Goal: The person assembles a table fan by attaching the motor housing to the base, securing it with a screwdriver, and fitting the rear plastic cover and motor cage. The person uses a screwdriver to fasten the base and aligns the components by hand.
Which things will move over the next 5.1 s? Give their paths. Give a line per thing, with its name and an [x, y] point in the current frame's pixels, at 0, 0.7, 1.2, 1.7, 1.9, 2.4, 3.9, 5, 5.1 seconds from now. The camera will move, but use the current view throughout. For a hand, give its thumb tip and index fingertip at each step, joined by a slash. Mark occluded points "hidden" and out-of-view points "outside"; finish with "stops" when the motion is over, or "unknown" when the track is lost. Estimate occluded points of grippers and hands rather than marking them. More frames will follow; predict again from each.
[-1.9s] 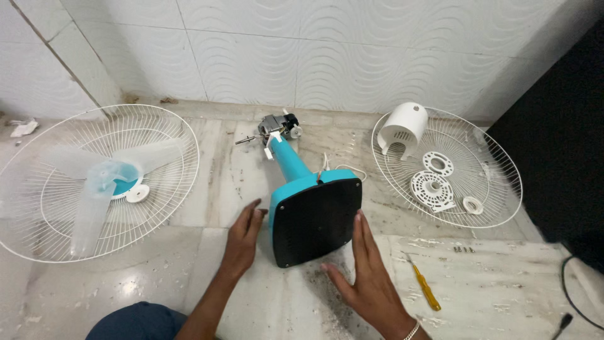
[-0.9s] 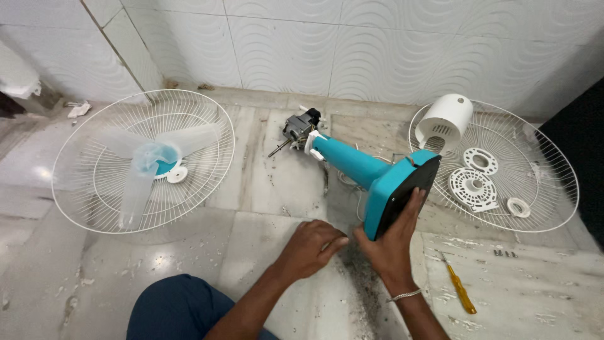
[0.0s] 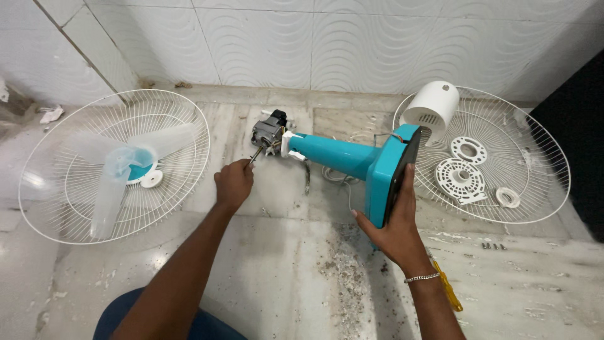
teal fan stand with motor: [359, 161] [346, 161] [339, 159] [336, 158] [330, 161] [329, 161] [333, 161] stops
left hand: [251, 165]/[251, 165] [260, 160]/[247, 142] [381, 195]/[358, 151] [354, 194]/[346, 149] [344, 202]/[338, 154] [337, 212]/[334, 160] [340, 207]/[326, 159] [272, 185]/[260, 165] [276, 177]/[264, 154]
right hand: [356, 214]/[414, 163] [349, 212]/[402, 173] [340, 218]/[394, 178] [331, 218]/[383, 181] [364, 196]/[395, 162] [361, 185]/[392, 146] [433, 243]/[440, 220] [329, 242]/[391, 179] [325, 234]/[390, 174]

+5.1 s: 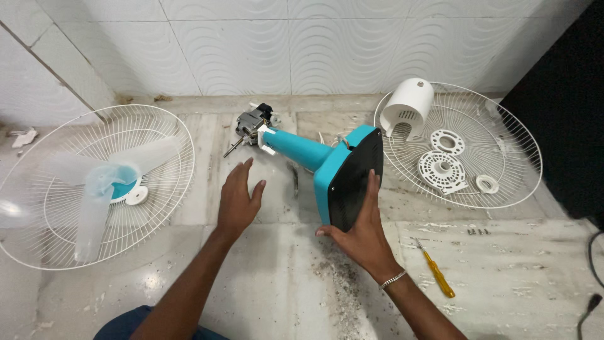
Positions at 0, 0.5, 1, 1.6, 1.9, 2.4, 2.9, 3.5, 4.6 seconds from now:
teal fan stand with motor: [316, 157] [319, 153] [329, 151] [337, 159] [340, 151] [333, 144] [333, 149] [337, 149] [339, 148]
left hand: [262, 182]/[249, 159] [240, 156]/[235, 151] [227, 184]/[225, 177] [241, 216]/[234, 210] [241, 211]/[241, 207] [243, 208]/[244, 209] [246, 210]/[245, 208] [254, 213]/[258, 216] [238, 208]/[236, 201]
right hand: [315, 233]/[373, 170] [329, 217]/[371, 163] [359, 208]/[381, 159] [382, 204]/[395, 175] [381, 203]/[399, 173] [385, 192]/[401, 178] [389, 181]/[409, 155] [392, 189]/[411, 164] [364, 238]/[365, 208]

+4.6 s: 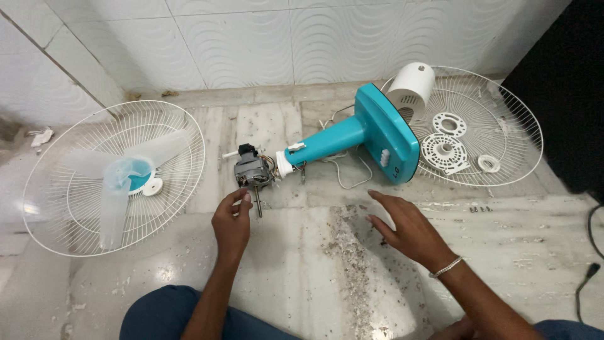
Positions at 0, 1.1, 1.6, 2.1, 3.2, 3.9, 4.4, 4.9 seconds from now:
left hand: [248, 197]/[246, 190] [263, 204]/[265, 197] [346, 206]/[331, 183] [420, 203]/[414, 181] [420, 172]/[418, 140] [429, 160]/[417, 132] [468, 185]/[476, 158] [456, 185]/[435, 157]
right hand: [370, 222]/[372, 192] [408, 207]/[413, 181] [429, 221]/[431, 203] [444, 230]/[447, 213] [445, 231]/[446, 213] [450, 205]/[453, 193] [456, 212]/[457, 196] [461, 216]/[463, 202]

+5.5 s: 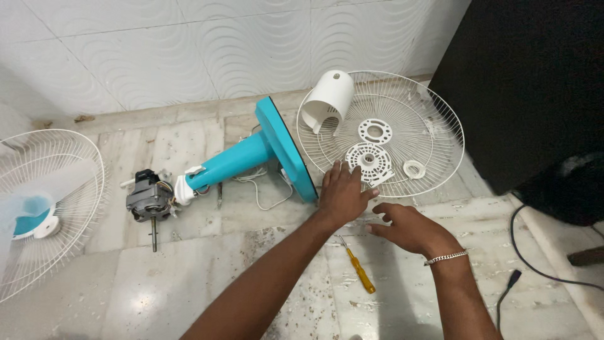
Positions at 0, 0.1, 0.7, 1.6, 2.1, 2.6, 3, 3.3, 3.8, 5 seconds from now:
white plastic motor cover: [327, 100] [327, 100] [332, 95] [344, 86] [381, 108] [370, 146] [329, 175] [263, 191] [141, 190] [102, 179]
left hand: [376, 190]/[355, 166] [378, 187]/[356, 160] [352, 115]/[322, 92] [346, 106]/[340, 93] [348, 151]/[342, 134] [340, 199]/[318, 167] [311, 219]/[286, 164] [241, 227]/[237, 188] [110, 218]/[130, 199] [35, 211]/[93, 188]
right hand: [368, 230]/[378, 214] [369, 228]/[377, 211] [368, 190]/[380, 179] [368, 191]/[375, 182] [416, 154]/[418, 151] [389, 175]/[383, 162] [357, 204]/[353, 188] [336, 219]/[322, 195] [314, 216]/[309, 202] [307, 204]/[326, 175]

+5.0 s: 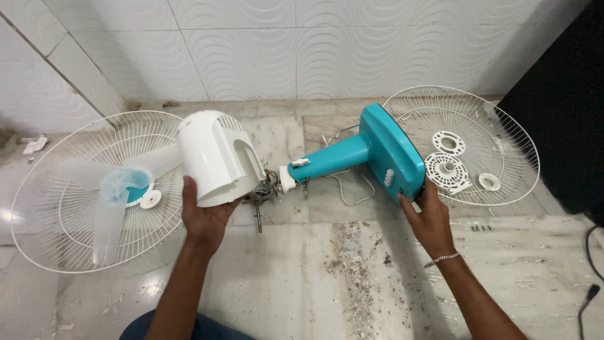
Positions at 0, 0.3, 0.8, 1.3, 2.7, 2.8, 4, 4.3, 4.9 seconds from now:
white plastic motor cover: [219, 158] [202, 160] [181, 161] [183, 162] [194, 158] [199, 159] [234, 165] [238, 166] [245, 172]
left hand: [185, 179]/[212, 165] [179, 174]/[198, 169] [179, 172]/[185, 168] [173, 173]/[176, 158] [190, 165]/[178, 160] [193, 165]/[185, 161] [221, 166]/[223, 170] [225, 168]/[227, 170] [238, 177]/[225, 176]
right hand: [400, 198]/[421, 173] [406, 197]/[425, 177] [338, 228]/[347, 219] [294, 206]/[293, 209] [271, 211]/[265, 220] [270, 211]/[264, 220] [268, 217]/[262, 228] stops

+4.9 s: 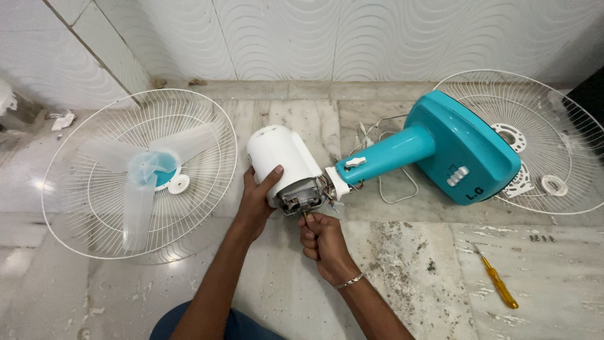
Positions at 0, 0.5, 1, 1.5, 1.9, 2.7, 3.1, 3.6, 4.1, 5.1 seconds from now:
white plastic motor cover: [283, 162] [283, 162] [284, 159] [288, 165] [289, 167] [286, 174] [289, 176] [289, 173] [286, 172] [302, 183]
left hand: [278, 169]/[258, 165] [279, 167]/[261, 157] [278, 161]/[262, 152] [283, 170]/[267, 158] [285, 175]/[272, 163] [263, 160]/[280, 168] [278, 166]/[256, 158] [279, 168]/[252, 151] [275, 165]/[248, 149] [294, 173]/[261, 154]

